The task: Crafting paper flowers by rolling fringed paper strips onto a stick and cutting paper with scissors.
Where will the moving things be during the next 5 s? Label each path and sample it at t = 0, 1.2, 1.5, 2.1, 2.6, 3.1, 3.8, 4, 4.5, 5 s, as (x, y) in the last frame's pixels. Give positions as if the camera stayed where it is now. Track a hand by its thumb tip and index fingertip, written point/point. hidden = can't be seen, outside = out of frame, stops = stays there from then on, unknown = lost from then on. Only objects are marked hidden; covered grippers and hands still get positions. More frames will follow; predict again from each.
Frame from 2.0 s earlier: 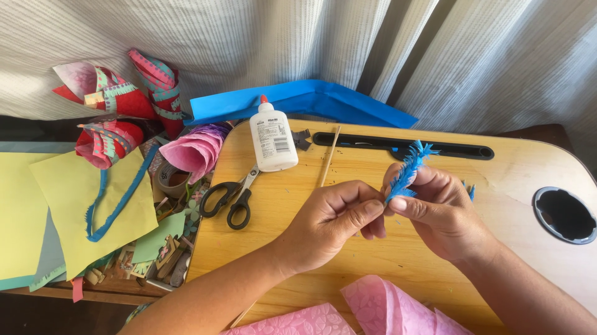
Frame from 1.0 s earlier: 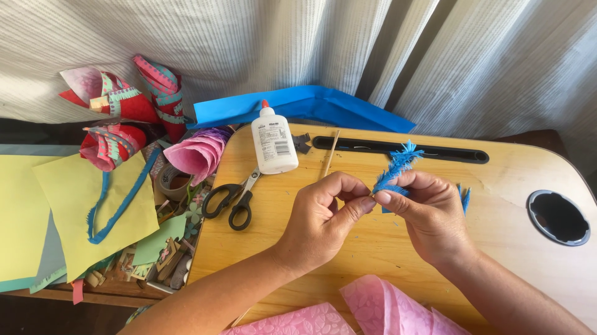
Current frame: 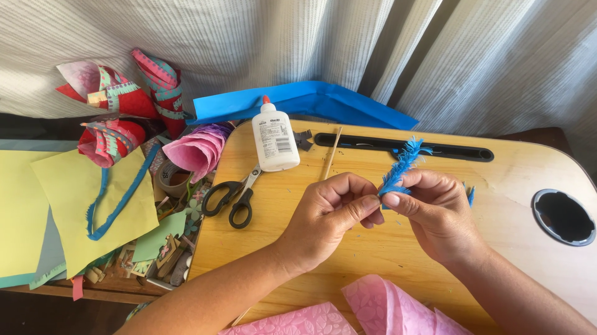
blue fringed paper strip rolled on a stick: (398, 170) (398, 170) (397, 169) (397, 167) (400, 170) (392, 172) (386, 171) (390, 169) (386, 166) (391, 167)
left hand: (378, 197)/(380, 203) (382, 202)/(376, 198) (373, 195)/(374, 200) (376, 198)/(378, 201) (376, 199)/(379, 203) (364, 180)/(368, 182) (370, 206)/(369, 194) (374, 200)/(374, 197) (368, 193)/(371, 198) (376, 200)/(381, 201)

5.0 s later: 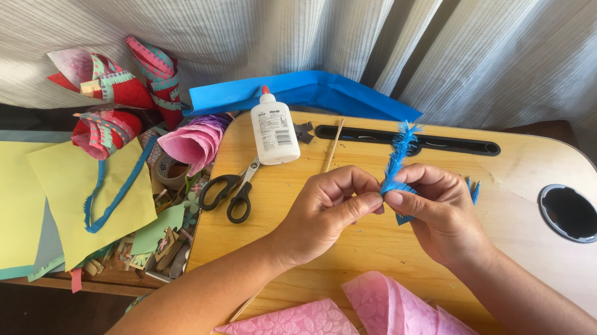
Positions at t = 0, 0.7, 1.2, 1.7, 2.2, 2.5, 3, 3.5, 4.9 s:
blue fringed paper strip rolled on a stick: (396, 162) (399, 171) (397, 165) (400, 163) (412, 175) (410, 168) (396, 173) (390, 183) (404, 224)
left hand: (380, 197)/(384, 197) (379, 204)/(383, 207) (381, 196)/(378, 194) (379, 192)/(380, 189) (379, 192)/(384, 201) (375, 189)/(375, 186) (370, 186)/(375, 185) (371, 191)/(373, 191) (381, 206)/(389, 201)
right hand: (388, 197)/(391, 182) (388, 203)/(393, 193) (384, 196)/(393, 184) (387, 193)/(395, 180) (386, 196)/(389, 190) (387, 189)/(386, 176) (377, 192)/(381, 184) (374, 200)/(383, 189) (395, 216)/(394, 201)

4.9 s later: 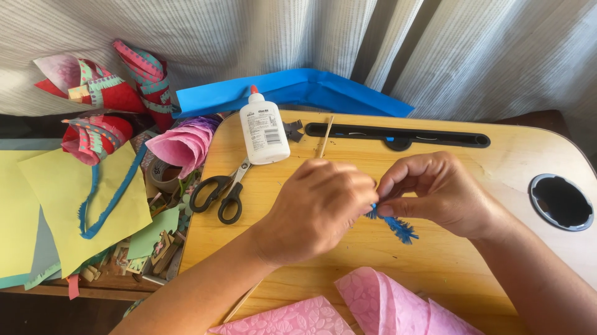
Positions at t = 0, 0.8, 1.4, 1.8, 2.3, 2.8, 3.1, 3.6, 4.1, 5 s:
blue fringed paper strip rolled on a stick: (390, 221) (369, 199) (367, 201) (364, 177) (363, 174) (360, 174) (360, 174) (361, 174) (360, 176) (363, 184)
white glue bottle with orange cap: (264, 129) (264, 129) (264, 129) (264, 129) (264, 129) (264, 129) (268, 130) (237, 99) (238, 112) (238, 112)
black-handled scissors: (229, 186) (229, 186) (229, 186) (229, 186) (229, 186) (229, 186) (229, 186) (229, 186) (229, 186) (229, 202)
left hand: (364, 203)/(373, 198) (357, 201)/(364, 171) (353, 199)/(357, 170) (309, 151)/(311, 136) (220, 200)/(220, 185) (272, 139)/(239, 111) (289, 134)/(247, 105) (259, 108)/(234, 89) (225, 169)/(216, 149) (199, 222)/(212, 197)
right hand: (382, 213)/(381, 197) (376, 200)/(369, 188) (380, 200)/(373, 188) (375, 177)/(373, 165) (375, 175)/(373, 163) (373, 176)/(372, 162) (373, 176)/(372, 162) (375, 176)/(371, 162) (374, 177)/(376, 165) (376, 182)/(373, 172)

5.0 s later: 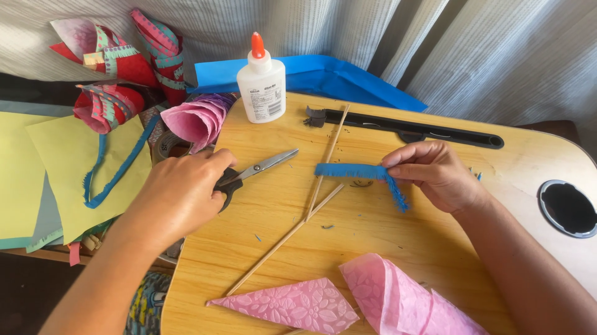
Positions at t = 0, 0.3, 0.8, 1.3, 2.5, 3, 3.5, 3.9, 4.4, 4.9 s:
blue fringed paper strip rolled on a stick: (376, 173) (401, 181) (414, 194) (428, 199) (414, 200) (414, 197) (410, 199) (410, 193) (477, 139) (475, 120)
black-handled scissors: (247, 173) (256, 162) (359, 169) (391, 161) (414, 163) (423, 158) (426, 159) (428, 156) (491, 128) (430, 180)
left hand: (211, 194)/(226, 171) (207, 178)/(243, 149) (263, 149)/(308, 156) (276, 138)/(329, 151) (299, 140)/(326, 160) (299, 135)/(329, 160) (301, 137)/(330, 161) (306, 133)/(341, 154) (355, 187)/(383, 127) (368, 219)/(387, 182)
right hand: (388, 172)/(387, 161) (410, 177)/(404, 168) (426, 193)/(411, 165) (427, 194)/(413, 163) (421, 198)/(409, 173) (419, 195)/(407, 176) (419, 196)/(406, 181) (425, 189)/(411, 171) (497, 140)/(499, 97) (501, 135)/(498, 99)

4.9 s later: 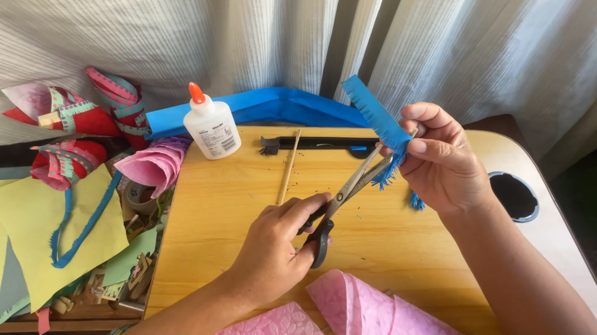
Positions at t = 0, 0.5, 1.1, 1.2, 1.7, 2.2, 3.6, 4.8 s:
blue fringed paper strip rolled on a stick: (392, 135) (380, 144) (373, 154) (371, 153) (363, 154) (346, 156) (339, 163) (335, 164)
left hand: (321, 237)/(330, 200) (323, 238)/(333, 203) (322, 236)/(332, 199) (324, 236)/(333, 200) (332, 237)/(333, 198) (334, 235)/(332, 196) (325, 239)/(325, 191) (329, 240)/(325, 192)
right hand: (414, 145)/(406, 114) (399, 153)/(395, 123) (394, 160)/(389, 130) (393, 161)/(388, 132) (387, 159)/(385, 132) (374, 164)/(375, 138) (370, 174)/(376, 147) (367, 174)/(370, 151)

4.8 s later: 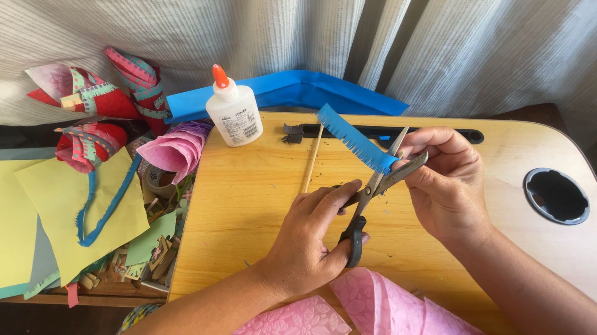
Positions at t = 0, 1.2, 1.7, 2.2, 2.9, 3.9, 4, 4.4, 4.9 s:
blue fringed paper strip rolled on a stick: (370, 154) (370, 158) (370, 157) (366, 159) (362, 159) (364, 160) (369, 158) (368, 159) (409, 133)
black-handled scissors: (366, 195) (366, 196) (366, 196) (365, 196) (364, 193) (358, 190) (355, 188) (356, 188) (348, 187)
left hand: (360, 236)/(358, 185) (362, 239)/(360, 186) (362, 241)/(360, 186) (360, 238)/(359, 184) (362, 239)/(360, 186) (352, 228)/(347, 173) (349, 225)/(344, 170) (342, 229)/(341, 170) (335, 231)/(334, 173)
right hand: (408, 167)/(410, 141) (404, 169)/(410, 147) (404, 170)/(411, 145) (400, 171)/(408, 149) (399, 170)/(405, 148) (396, 173)/(401, 153) (389, 176)/(399, 154) (397, 176)/(398, 153) (427, 149)/(446, 130)

